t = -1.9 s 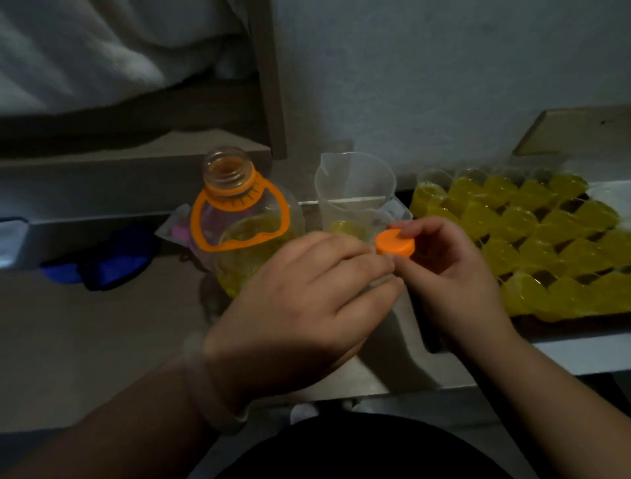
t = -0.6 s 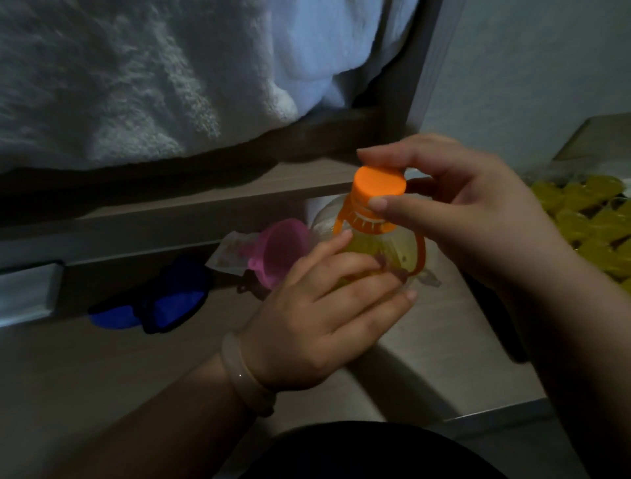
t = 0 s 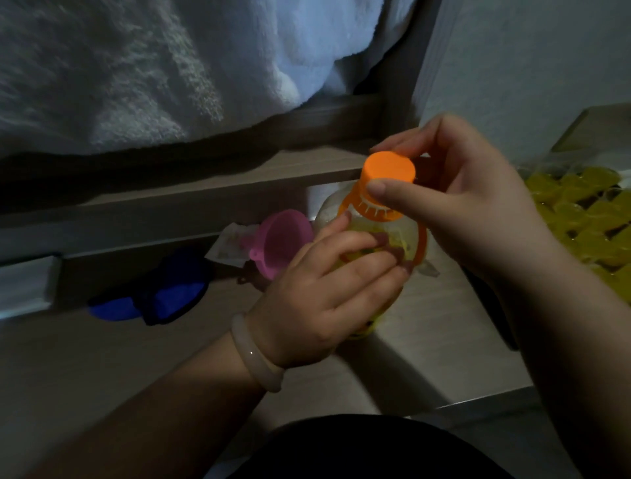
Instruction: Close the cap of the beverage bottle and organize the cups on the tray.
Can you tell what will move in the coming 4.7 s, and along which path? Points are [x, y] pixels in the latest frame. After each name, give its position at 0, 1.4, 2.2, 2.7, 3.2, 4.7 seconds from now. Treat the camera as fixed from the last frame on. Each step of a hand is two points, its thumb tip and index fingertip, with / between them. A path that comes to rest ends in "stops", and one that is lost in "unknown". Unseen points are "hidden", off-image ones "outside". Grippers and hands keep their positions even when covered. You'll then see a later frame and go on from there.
orange bottle cap: [388, 172] [407, 172] [519, 201] [567, 204] hidden [569, 180]
large plastic juice bottle with orange handle: [373, 252] [387, 257] [486, 282] [528, 270] [537, 262] [532, 251]
left hand: [378, 280]/[396, 253] [387, 282]/[402, 255] [517, 311]/[473, 189] [543, 290]/[504, 193] [564, 279]/[519, 191] [551, 273]/[512, 184]
right hand: [371, 184]/[395, 155] [366, 173]/[413, 163] [462, 200]/[520, 187] [532, 197]/[522, 173] [536, 173]/[528, 180] [548, 171]/[520, 155]

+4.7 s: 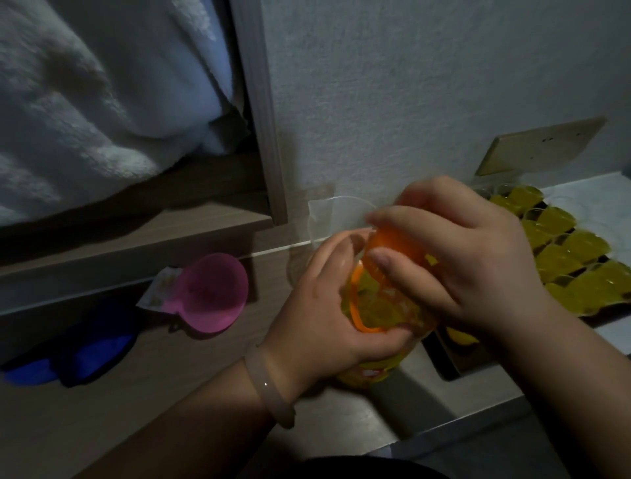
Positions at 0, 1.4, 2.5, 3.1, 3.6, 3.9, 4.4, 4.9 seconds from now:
orange bottle cap: [399, 244] hidden [393, 220] [384, 209] [384, 213] stops
large plastic juice bottle with orange handle: [385, 311] [388, 310] [386, 300] [378, 285] [373, 286] [366, 286] stops
left hand: [413, 328]/[383, 235] [420, 329]/[390, 234] [418, 327]/[388, 208] [413, 294]/[366, 200] [410, 300]/[350, 210] [419, 304]/[349, 200] [528, 331]/[548, 287] [494, 325]/[497, 286]
right hand: [375, 238]/[372, 213] [361, 218]/[389, 236] [374, 206]/[409, 219] [361, 194]/[395, 203] [358, 203]/[383, 197] [407, 192]/[413, 168] [486, 184]/[458, 204] [529, 213]/[518, 232]

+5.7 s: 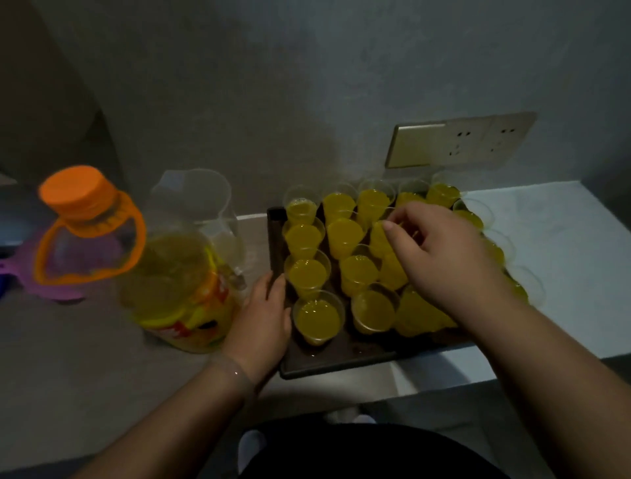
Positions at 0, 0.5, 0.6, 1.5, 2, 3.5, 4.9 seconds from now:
dark tray of juice cups: [389, 272] [389, 272] [389, 272] [389, 272] [389, 272] [397, 268] [405, 264]
left hand: [290, 306]/[284, 268] [290, 299]/[291, 262] [290, 298]/[291, 263] [299, 301]/[293, 262] [307, 305]/[298, 260] [305, 303]/[303, 263] [313, 298]/[318, 257]
right hand: [386, 219]/[383, 222] [387, 236]/[386, 235] [397, 242]/[394, 241] [502, 211]/[489, 201] [514, 230]/[495, 214] [469, 253]/[464, 225] [479, 250]/[465, 218]

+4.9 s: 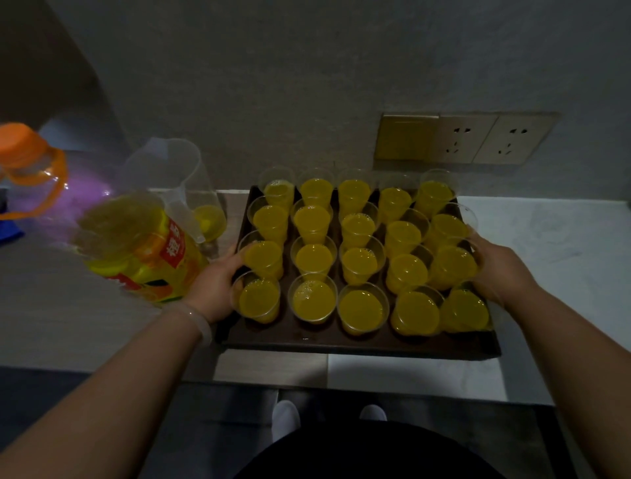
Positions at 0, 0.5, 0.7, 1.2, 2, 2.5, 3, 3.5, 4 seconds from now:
dark tray of juice cups: [357, 262] [359, 262] [364, 260] [391, 263] [458, 272] [511, 274] [542, 264] [536, 270] [523, 268]
left hand: [260, 279]/[271, 241] [260, 276]/[269, 240] [264, 272]/[267, 238] [287, 273]/[290, 233] [353, 277]/[356, 237] [427, 291]/[421, 244] [464, 277]/[472, 236] [452, 284]/[475, 239] [420, 275]/[409, 231]
right hand: [452, 260]/[452, 224] [453, 260]/[454, 224] [463, 256]/[463, 219] [488, 261]/[489, 229] [564, 281]/[562, 247] [611, 268]/[605, 231] [630, 265]/[624, 224] [622, 271]/[617, 235] [627, 266]/[613, 226]

